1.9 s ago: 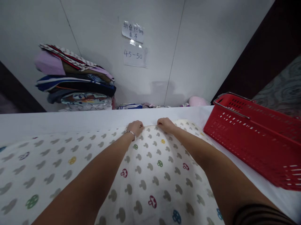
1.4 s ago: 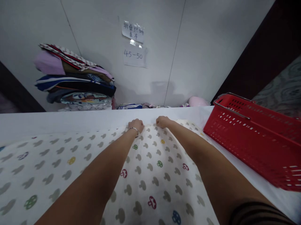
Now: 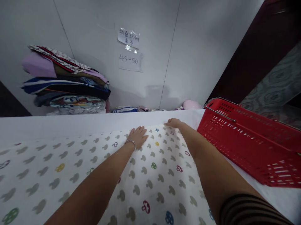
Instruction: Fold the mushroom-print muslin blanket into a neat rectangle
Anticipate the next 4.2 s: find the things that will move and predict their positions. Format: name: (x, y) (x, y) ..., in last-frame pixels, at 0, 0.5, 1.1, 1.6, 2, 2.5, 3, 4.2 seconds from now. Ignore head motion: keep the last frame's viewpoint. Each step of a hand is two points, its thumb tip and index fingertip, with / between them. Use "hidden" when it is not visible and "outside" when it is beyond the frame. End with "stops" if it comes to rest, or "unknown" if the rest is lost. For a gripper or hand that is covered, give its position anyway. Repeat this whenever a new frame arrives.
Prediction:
right hand: (165, 125)/(167, 125) (181, 124)/(180, 123) (181, 124)/(181, 123) (181, 123)/(179, 121) (177, 123)/(176, 123) (178, 124)/(177, 124) (180, 125)/(177, 125) (178, 123)/(177, 124)

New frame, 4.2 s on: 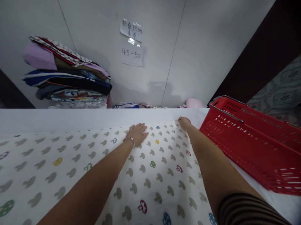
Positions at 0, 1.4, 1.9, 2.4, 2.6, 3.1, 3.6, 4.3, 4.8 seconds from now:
mushroom-print muslin blanket: (133, 175) (134, 179) (128, 193) (116, 221) outside outside outside outside outside
left hand: (147, 133)/(147, 127) (149, 132)/(148, 126) (71, 206)/(72, 181) unknown
right hand: (179, 121)/(179, 122) (180, 130)/(179, 127) (177, 150)/(173, 145) (163, 183)/(158, 167) outside unknown

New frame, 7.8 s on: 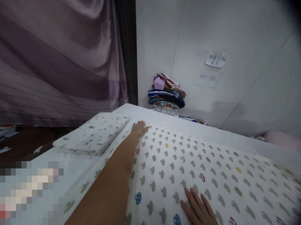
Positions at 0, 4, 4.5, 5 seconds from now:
mushroom-print muslin blanket: (198, 178) hidden (175, 186) (199, 212)

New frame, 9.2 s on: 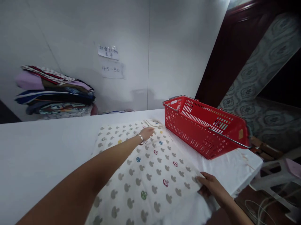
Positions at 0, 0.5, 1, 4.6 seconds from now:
mushroom-print muslin blanket: (143, 169) (138, 170) (139, 175) outside
left hand: (155, 130)/(154, 130) (80, 209)/(79, 201) outside unknown
right hand: (196, 177)/(196, 180) (198, 175)/(199, 177) (199, 175)/(202, 174) (123, 97)/(127, 94)

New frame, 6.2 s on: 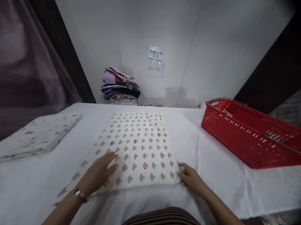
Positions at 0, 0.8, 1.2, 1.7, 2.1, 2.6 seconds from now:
left hand: (122, 161)/(123, 154) (153, 157)/(155, 149) stops
right hand: (179, 172)/(177, 166) (164, 118)/(164, 118) (160, 119)/(161, 118) stops

